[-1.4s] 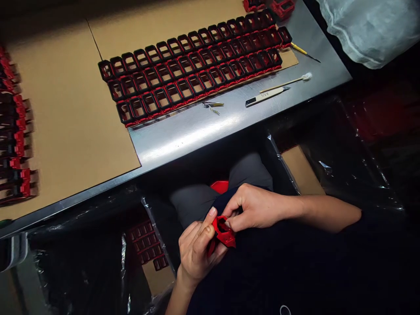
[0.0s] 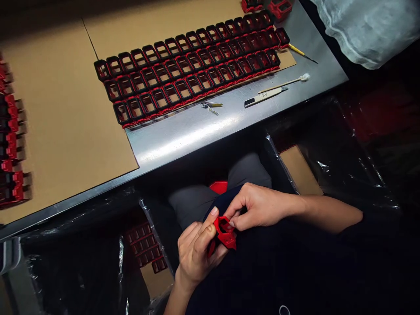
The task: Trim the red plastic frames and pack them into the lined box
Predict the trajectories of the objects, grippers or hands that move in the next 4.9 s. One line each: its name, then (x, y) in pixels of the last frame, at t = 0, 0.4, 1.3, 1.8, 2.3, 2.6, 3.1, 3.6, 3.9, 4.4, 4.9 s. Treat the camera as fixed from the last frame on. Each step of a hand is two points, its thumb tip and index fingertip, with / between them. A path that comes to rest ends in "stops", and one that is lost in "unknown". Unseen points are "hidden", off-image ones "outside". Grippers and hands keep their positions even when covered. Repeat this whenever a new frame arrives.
red and black plastic frame: (225, 233) (226, 233) (216, 220) (218, 218) (218, 216) (219, 209) (205, 229) (160, 266) (145, 278) (149, 271) (149, 271)
red and black plastic frame: (211, 249) (212, 247) (208, 231) (210, 228) (210, 227) (210, 225) (196, 238) (177, 247) (166, 253) (148, 261) (215, 202)
left hand: (228, 237)/(217, 223) (230, 236)/(217, 223) (233, 233)/(205, 207) (233, 230)/(205, 206) (232, 227)/(207, 205) (227, 223)/(207, 202) (205, 242)/(199, 223) unknown
right hand: (231, 228)/(222, 230) (233, 226)/(224, 230) (227, 221)/(220, 216) (227, 220)/(221, 215) (225, 221)/(221, 215) (222, 220)/(221, 205) (214, 231)/(201, 224) (214, 206)/(215, 198) (213, 210)/(215, 202) (195, 248)/(193, 234) (216, 226)/(220, 214)

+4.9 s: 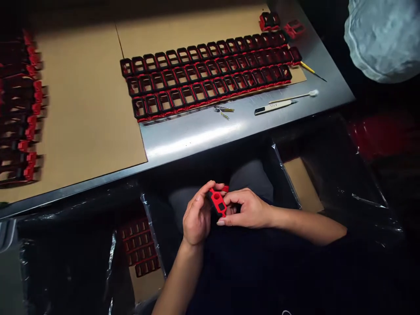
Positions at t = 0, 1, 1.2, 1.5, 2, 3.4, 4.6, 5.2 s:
red and black plastic frame: (219, 203) (224, 210) (224, 211) (225, 217) (222, 211) (218, 213) (230, 213) (217, 219)
left hand: (200, 194)/(212, 184) (231, 223)/(218, 189) (230, 224)/(218, 190) (225, 227)/(220, 194) (221, 220)/(217, 192) (226, 218)/(200, 210) (235, 222)/(204, 198) (228, 231)/(206, 200)
right hand: (218, 227)/(222, 216) (227, 229)/(229, 223) (230, 232)/(227, 223) (234, 219)/(226, 212) (228, 220)/(227, 219) (223, 227)/(218, 210) (218, 204)/(226, 208) (222, 121)/(228, 108)

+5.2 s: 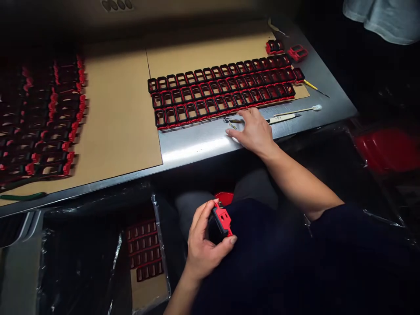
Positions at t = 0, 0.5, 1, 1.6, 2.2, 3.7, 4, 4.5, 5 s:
red and black plastic frame: (221, 221) (232, 222) (235, 224) (237, 224) (235, 225) (214, 231) (219, 229) (220, 230) (221, 226)
metal nail clipper: (234, 123) (245, 219) (248, 221) (250, 222) (249, 227) (222, 132) stops
left hand: (232, 234)/(212, 202) (247, 244)/(226, 203) (248, 248)/(228, 206) (248, 246)/(233, 208) (245, 247)/(230, 208) (229, 243)/(200, 229) (232, 238)/(206, 221) (233, 244)/(204, 214) (233, 245)/(208, 209)
right hand: (230, 131)/(236, 120) (250, 231)/(245, 221) (249, 240)/(249, 234) (251, 241)/(249, 236) (250, 239)/(249, 241) (225, 150)/(226, 148) (226, 230)/(218, 224) (227, 229)/(219, 227) (229, 229)/(223, 222)

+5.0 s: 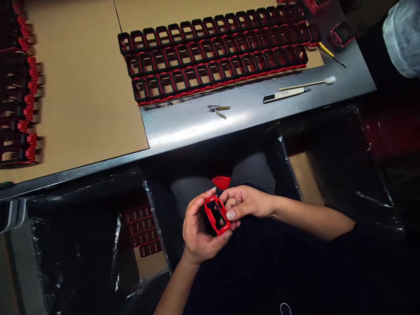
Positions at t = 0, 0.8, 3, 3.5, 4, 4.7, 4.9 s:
red and black plastic frame: (292, 58) (292, 58) (292, 58) (288, 63) (275, 99) (226, 198) (222, 199)
red and black plastic frame: (302, 55) (302, 55) (302, 55) (298, 60) (283, 110) (214, 216) hidden
left hand: (230, 231)/(203, 197) (231, 222)/(210, 192) unknown
right hand: (226, 219)/(220, 209) (228, 207)/(225, 204) (302, 64)/(295, 54) (288, 76)/(281, 63) (281, 113)/(273, 111) (226, 192)/(215, 187) (229, 186)/(225, 181)

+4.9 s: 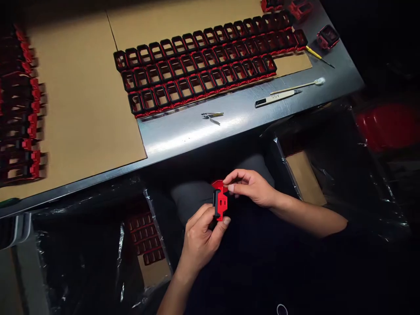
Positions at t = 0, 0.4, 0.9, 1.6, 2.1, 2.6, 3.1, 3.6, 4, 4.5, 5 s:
left hand: (226, 216)/(226, 219) (230, 215)/(232, 207) (230, 213)/(230, 218) (229, 213)/(233, 215) (214, 204)/(230, 212) (226, 217)/(229, 213) (232, 219)/(233, 211) (231, 214)/(227, 202) (225, 215)/(219, 207) (224, 214)/(203, 188) (224, 213)/(205, 191)
right hand: (227, 191)/(222, 185) (235, 206)/(220, 202) (226, 214)/(225, 206) (229, 214)/(228, 210) (230, 214)/(228, 214) (231, 210)/(227, 213) (229, 211)/(226, 213) (231, 206)/(226, 209) (235, 198)/(229, 199) (230, 203)/(221, 195) (228, 203)/(223, 205)

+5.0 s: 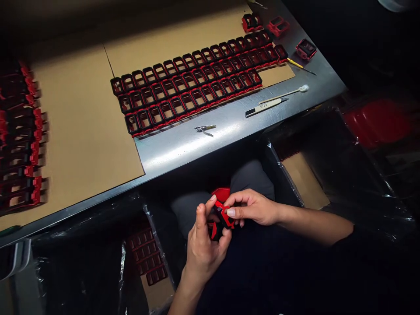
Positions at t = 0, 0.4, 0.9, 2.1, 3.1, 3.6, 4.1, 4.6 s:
metal nail clipper: (205, 129) (205, 129) (205, 129) (205, 129) (205, 129) (242, 221) (242, 225) (241, 225)
red and black plastic frame: (226, 214) (231, 224) (232, 221) (222, 217) (219, 223) (226, 226) stops
red and black plastic frame: (214, 230) (217, 238) (218, 234) (213, 228) (207, 238) (212, 238) stops
left hand: (224, 224)/(202, 204) (229, 232)/(204, 224) (236, 233)/(200, 207) (225, 226)/(214, 198) (228, 234)/(204, 208) (236, 239)/(213, 208) stops
right hand: (226, 214)/(222, 215) (239, 220)/(235, 224) (240, 219)/(224, 217) (224, 210)/(222, 212) (211, 142)/(210, 126) (249, 225)/(240, 221) (244, 242)/(241, 237) (244, 241)/(241, 237)

